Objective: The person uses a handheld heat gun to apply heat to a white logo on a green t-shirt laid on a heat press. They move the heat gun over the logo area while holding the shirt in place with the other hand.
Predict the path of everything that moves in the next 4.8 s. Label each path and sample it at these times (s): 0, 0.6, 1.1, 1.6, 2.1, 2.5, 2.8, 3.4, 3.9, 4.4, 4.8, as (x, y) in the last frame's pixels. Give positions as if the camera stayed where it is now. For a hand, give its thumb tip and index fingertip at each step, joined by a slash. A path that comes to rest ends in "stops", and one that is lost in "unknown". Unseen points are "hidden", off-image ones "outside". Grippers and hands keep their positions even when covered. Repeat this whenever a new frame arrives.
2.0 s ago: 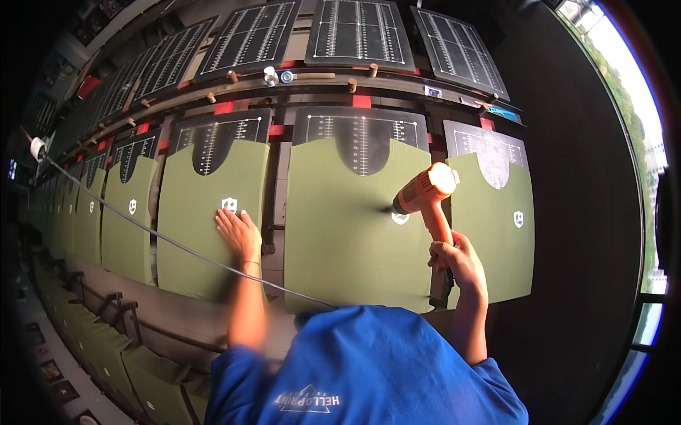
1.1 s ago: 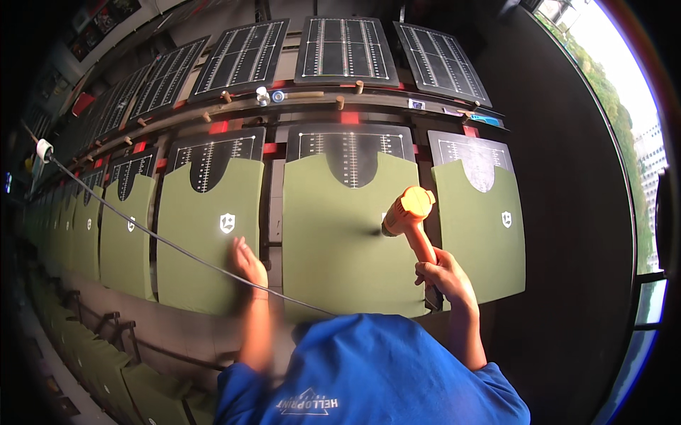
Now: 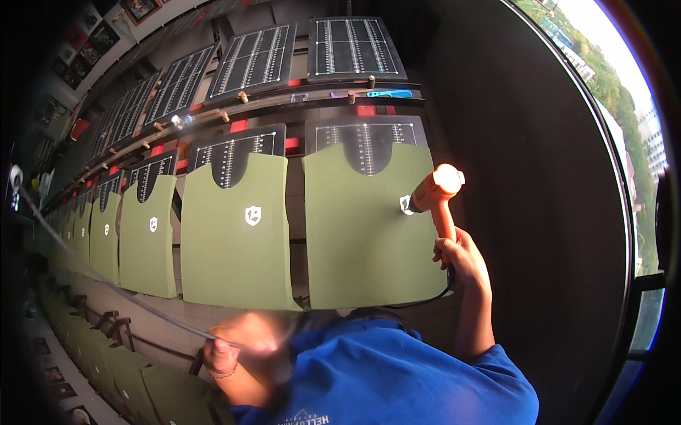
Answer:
orange heat gun: (437, 194) (430, 178) (427, 180) (432, 180) (436, 182) (438, 185) (436, 189) (440, 193) (438, 197) (432, 198) (425, 192)
black power cord: (213, 338) (330, 273) (228, 205) stops
left hand: (216, 345)/(262, 349) (339, 276)/(361, 273) (266, 239)/(262, 226) (263, 220)/(245, 212) (270, 219)/(251, 210) (269, 222)/(250, 212) (267, 224)/(248, 217) (272, 219)/(255, 208) unknown
right hand: (440, 241)/(437, 241) (434, 223)/(433, 223) (434, 225)/(433, 226) (434, 225)/(435, 225) (436, 224)/(437, 226) (441, 229)/(442, 231) (437, 237)/(436, 236) (440, 237)/(441, 237) (441, 243)/(441, 243) (439, 245)/(437, 242) (433, 239)/(432, 238)

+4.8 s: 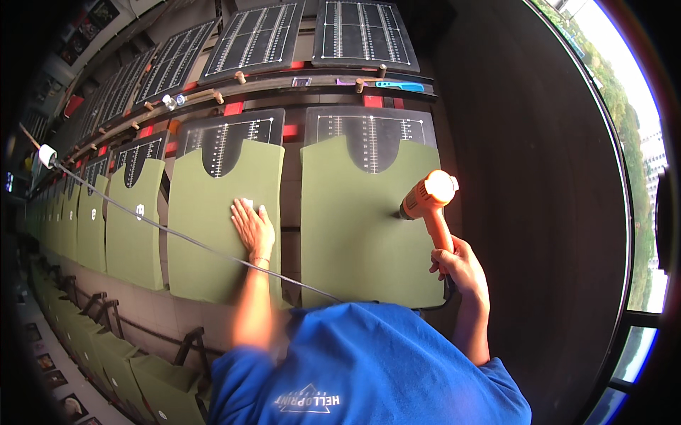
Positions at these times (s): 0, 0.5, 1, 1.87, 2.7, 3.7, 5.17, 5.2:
orange heat gun: (431, 201) (429, 195) (431, 194) outside outside outside outside outside
black power cord: (202, 246) (202, 246) (324, 306) (526, 363) (525, 406) (525, 387) stops
right hand: (435, 253)/(433, 250) (432, 246)/(430, 241) (431, 241)/(427, 236) (441, 423)/(438, 421) outside outside outside outside

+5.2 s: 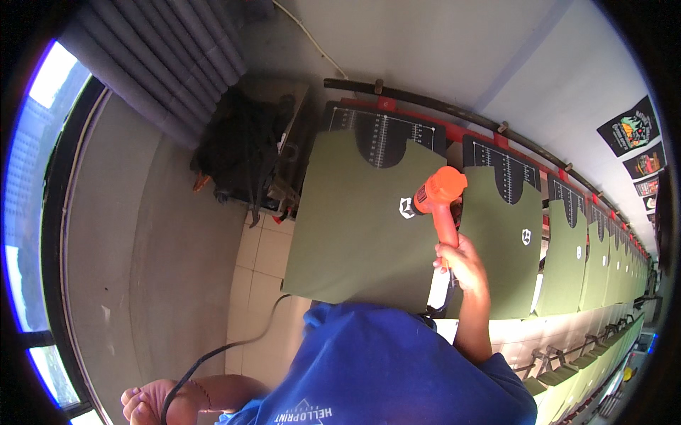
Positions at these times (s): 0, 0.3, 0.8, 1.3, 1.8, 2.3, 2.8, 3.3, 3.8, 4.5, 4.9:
orange heat gun: (441, 197) (442, 200) (437, 204) (434, 203) (425, 198) (425, 188) (432, 189) (463, 214) (554, 232) (550, 226) (550, 226)
black power cord: (179, 385) (178, 386) (176, 390) (176, 392) (175, 394) (171, 387) (164, 379) outside outside (462, 394) (441, 377)
left hand: outside/(134, 407) outside/(136, 419) outside/(138, 408) outside/(140, 411) outside/(143, 418) outside outside/(125, 420) outside outside outside/(443, 421) outside/(410, 388)
right hand: (440, 246)/(439, 242) (442, 250)/(443, 247) (439, 257)/(439, 252) (439, 255)/(438, 251) (431, 249)/(430, 241) (426, 238)/(426, 230) (432, 235)/(430, 228) (469, 261)/(465, 257) (550, 264)/(548, 262) (545, 261)/(543, 257) (545, 261)/(543, 258)

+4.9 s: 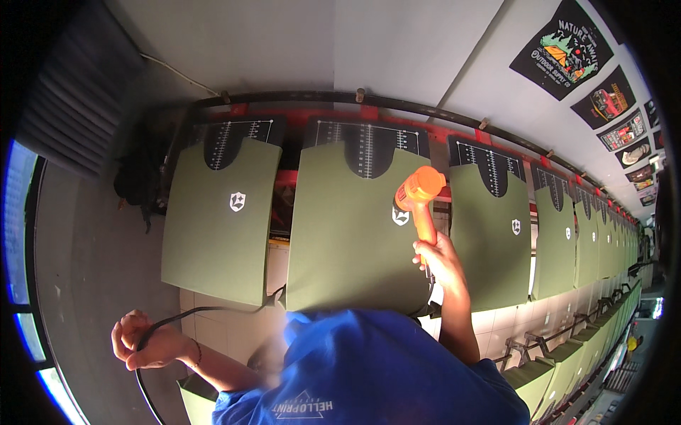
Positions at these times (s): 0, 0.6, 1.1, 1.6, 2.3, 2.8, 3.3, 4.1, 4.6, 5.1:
orange heat gun: (420, 197) (429, 197) (427, 194) (431, 196) (433, 203) (431, 207) (424, 207) (417, 202) (418, 191) (425, 209)
black power cord: (149, 331) (199, 302) (229, 300) (232, 295) stops
left hand: (131, 371)/(116, 320) (185, 299)/(187, 292) (226, 285)/(218, 290) stops
right hand: (416, 244)/(418, 240) (422, 243)/(424, 242) (429, 237)/(430, 236) (439, 239)/(441, 238) (443, 251)/(441, 245) (442, 256)/(440, 248) (440, 256)/(437, 249) (433, 250)/(433, 245) (428, 238)/(427, 232) (438, 258)/(435, 249)

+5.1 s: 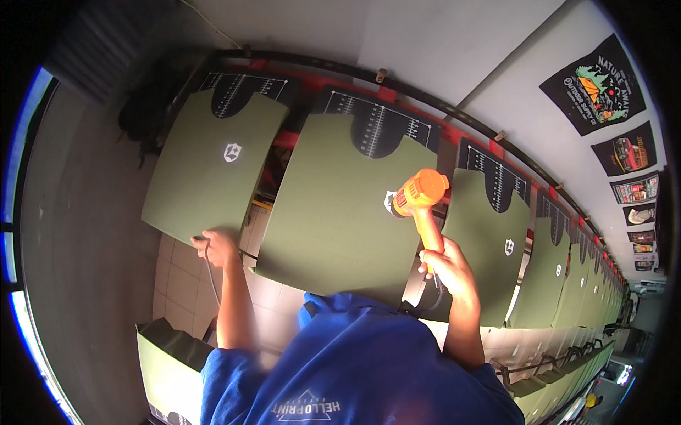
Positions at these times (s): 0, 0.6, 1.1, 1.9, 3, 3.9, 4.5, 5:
orange heat gun: (420, 201) (424, 185) (447, 220) (539, 242) (532, 242) (532, 251) (537, 250) (536, 244)
black power cord: (206, 248) (207, 248) (214, 278) (310, 317) (306, 308) stops
left hand: (205, 232)/(192, 240) (205, 234)/(192, 241) (212, 261)/(198, 256) (314, 303)/(295, 294) (310, 288)/(295, 287) stops
right hand: (422, 255)/(421, 245) (420, 234)/(421, 229) (447, 271)/(444, 263) (531, 273)/(529, 272) (525, 277)/(523, 271) (525, 287)/(524, 284) (528, 285)/(527, 283) (529, 278)/(527, 274)

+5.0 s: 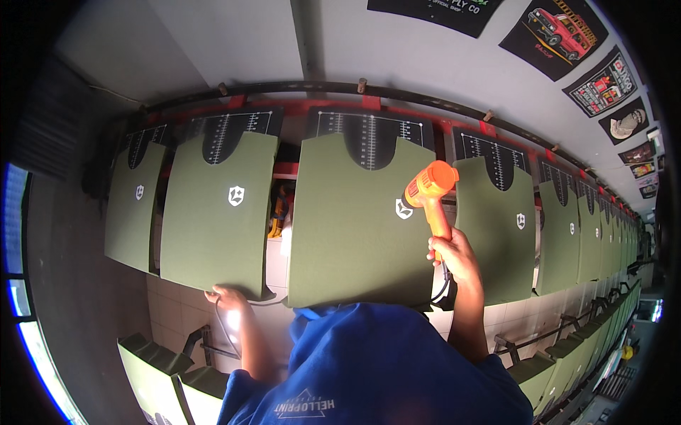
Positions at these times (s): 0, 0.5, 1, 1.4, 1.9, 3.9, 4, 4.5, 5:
orange heat gun: (431, 192) (437, 191) (436, 200) (436, 208) (500, 225) (546, 211) (544, 211) (543, 214) (543, 218)
black power cord: (216, 304) (217, 303) (216, 302) (216, 300) (263, 319) (370, 321) stops
left hand: (214, 285)/(204, 287) (215, 283)/(204, 286) (214, 285)/(205, 286) (214, 281)/(206, 283) (258, 304)/(241, 305) (365, 298)/(351, 297) stops
right hand: (430, 241)/(430, 237) (432, 239)/(433, 235) (437, 249)/(437, 245) (436, 257)/(436, 253) (498, 270)/(495, 257) (544, 244)/(541, 240) (544, 244)/(541, 240) (542, 249)/(540, 245) (543, 254)/(540, 249)

